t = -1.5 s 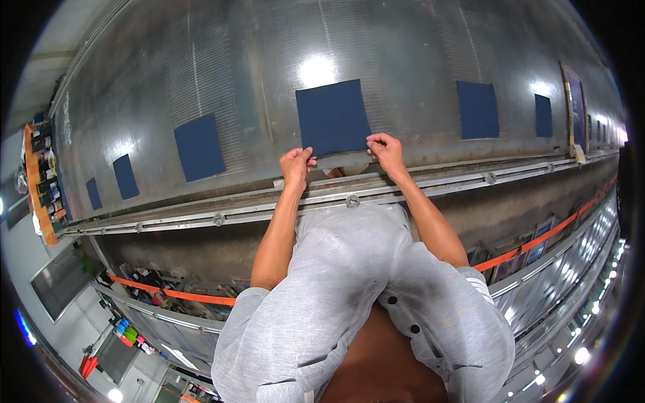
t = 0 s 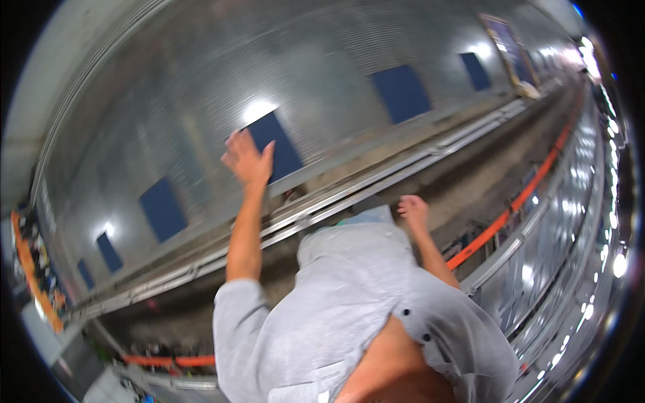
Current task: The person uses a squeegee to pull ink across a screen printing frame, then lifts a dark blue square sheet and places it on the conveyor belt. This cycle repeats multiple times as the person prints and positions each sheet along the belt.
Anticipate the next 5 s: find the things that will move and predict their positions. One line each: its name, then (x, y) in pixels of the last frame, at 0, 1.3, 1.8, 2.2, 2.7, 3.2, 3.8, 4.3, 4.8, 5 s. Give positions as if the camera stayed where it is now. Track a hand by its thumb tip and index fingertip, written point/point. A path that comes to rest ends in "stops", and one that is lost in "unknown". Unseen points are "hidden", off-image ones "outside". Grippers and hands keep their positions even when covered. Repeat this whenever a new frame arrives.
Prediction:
wooden screen printing frame with purple mesh: (510, 52) (510, 52) (512, 54) (509, 58) (500, 50) (483, 58) (483, 58) (491, 54) stops
wooden squeegee: (528, 91) (528, 91) (526, 91) (527, 87) (518, 85) (498, 90) (495, 92) (488, 73) (495, 88) (489, 79)
dark blue square sheet: (272, 148) (315, 115) stops
left hand: (271, 144)/(242, 130) (530, 114)/(527, 107) (520, 103)/(521, 93) (522, 91)/(520, 89) (514, 90)/(512, 89) (492, 98)/(490, 93) (485, 97)/(484, 93) (477, 80)/(474, 77) (484, 95)/(484, 91) (479, 84)/(477, 83)
right hand: (404, 197)/(401, 198) (532, 163)/(528, 164) (531, 71)/(530, 72) (517, 61)/(518, 62) (512, 50)/(513, 47) (493, 56)/(494, 53) (488, 59)/(489, 59) (493, 67)/(486, 61) (495, 90)/(495, 90) (490, 83)/(489, 81)

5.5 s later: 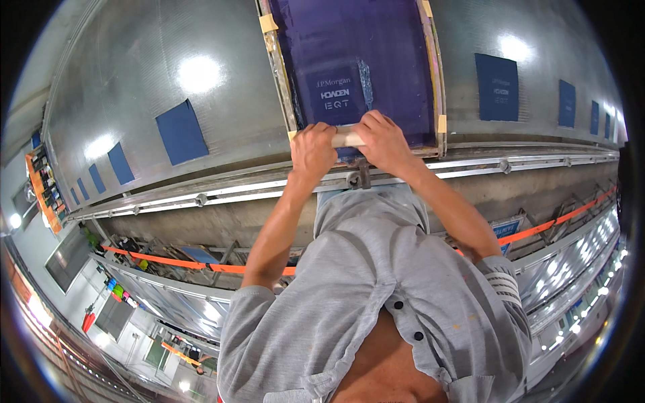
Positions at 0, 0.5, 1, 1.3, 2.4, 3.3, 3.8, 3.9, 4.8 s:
wooden screen printing frame with purple mesh: (356, 66) (356, 72) (263, 77) (214, 95) (186, 118) (186, 118) (186, 118) (193, 116) (118, 152)
wooden squeegee: (343, 138) (338, 115) (271, 146) (218, 157) (188, 107) (204, 152) (200, 126) (207, 155) (142, 179)
left hand: (325, 136)/(334, 128) (319, 124)/(331, 111) (257, 158)/(260, 147) (205, 164)/(210, 153) (181, 111)/(184, 107) (197, 155)/(202, 149) (187, 133)/(193, 124) (199, 161)/(202, 150) (138, 183)/(139, 174)
right hand: (358, 137)/(361, 129) (424, 63)/(440, 51) (358, 61)/(365, 47) (290, 76)/(299, 58) (199, 107)/(196, 98) (219, 152)/(212, 148) (272, 73)/(293, 56) (279, 73)/(292, 58) (184, 97)/(188, 82)

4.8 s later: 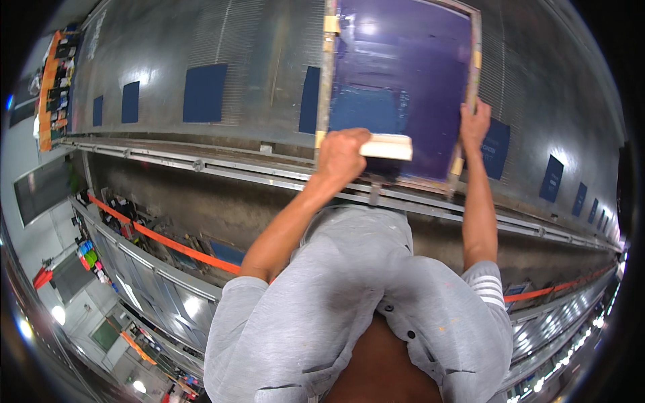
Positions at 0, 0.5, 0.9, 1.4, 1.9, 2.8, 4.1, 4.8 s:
wooden screen printing frame with purple mesh: (400, 89) (366, 87) (367, 97) (358, 94) (358, 94) (362, 97) (336, 80) (299, 66)
wooden squeegee: (375, 146) (321, 135) (323, 126) (338, 80) (335, 82) (330, 126) (318, 161) (318, 161)
left hand: (355, 146)/(370, 136) (305, 136)/(318, 128) (307, 127)/(320, 120) (323, 81)/(330, 79) (318, 84)/(324, 81) (315, 131)/(326, 121) (230, 124)/(231, 123) (216, 129)/(203, 110)
right hand: (464, 104)/(475, 97) (436, 103)/(448, 94) (431, 102)/(444, 95) (357, 89)/(357, 84) (356, 91)/(357, 87) (424, 109)/(436, 102) (413, 113)/(417, 111) (230, 133)/(248, 118)

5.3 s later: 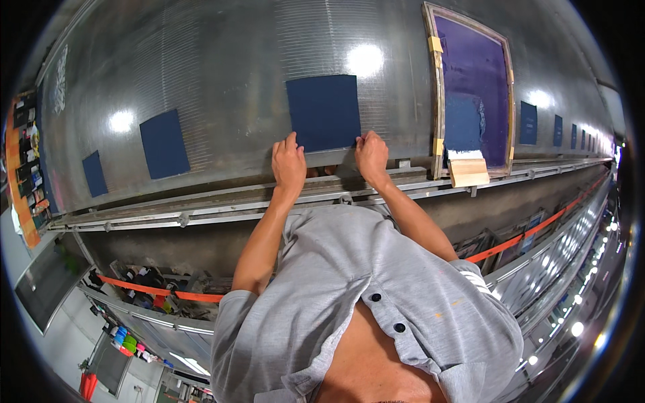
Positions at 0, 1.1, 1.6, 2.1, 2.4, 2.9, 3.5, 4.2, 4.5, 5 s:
dark blue square sheet: (324, 113) (313, 47) (327, 86) (326, 109) (326, 113) (334, 111) (330, 115) stops
dark blue square sheet: (163, 144) (163, 144) (163, 144) (163, 144) (163, 144) (163, 144) (163, 144) (168, 146) (162, 148) (140, 134)
left hand: (302, 147)/(296, 135) (279, 45)/(277, 47) (295, 109)/(293, 112) (300, 138)/(297, 141) (301, 142)/(300, 147) (330, 113)/(314, 91) (280, 175)/(280, 170) (173, 167)/(172, 166) (183, 169)/(192, 179) (150, 125)/(153, 126)
right hand: (358, 136)/(365, 139) (363, 38)/(356, 39) (361, 105)/(359, 104) (359, 135)/(357, 132) (358, 141)/(357, 137) (368, 139)/(370, 136) (317, 137)/(320, 134) (214, 158)/(220, 158) (203, 153)/(207, 152) (175, 106)/(170, 105)

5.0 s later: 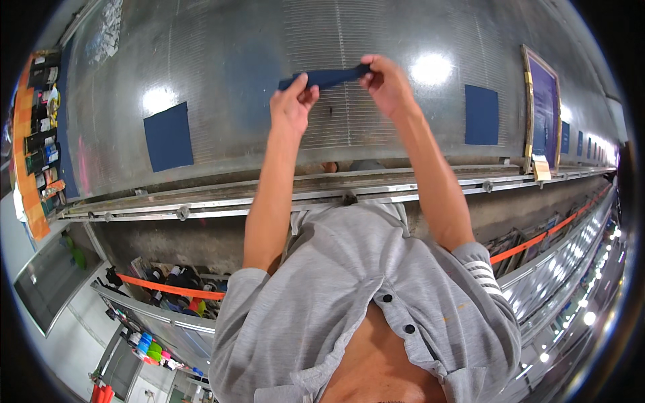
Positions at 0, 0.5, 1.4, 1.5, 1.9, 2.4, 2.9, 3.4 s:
wooden screen printing frame with purple mesh: (542, 111) (542, 111) (542, 111) (542, 111) (542, 111) (542, 111) (542, 111) (518, 111)
dark blue square sheet: (322, 78) (333, 57) (336, 108) (335, 109) (340, 108) (333, 110) (340, 108) (340, 108)
left hand: (302, 77)/(302, 79) (298, 76)/(295, 78) (308, 139)/(305, 140) (308, 140)/(305, 141) (320, 122)/(303, 109) (376, 114)/(356, 75) (332, 147)/(307, 121) (514, 184)/(516, 170)
right hand: (371, 63)/(363, 60) (376, 68)/(372, 67) (370, 134)/(368, 133) (369, 136)/(367, 134) (376, 136)/(377, 132) (408, 158)/(407, 157) (458, 146)/(455, 145) (556, 137)/(558, 138)

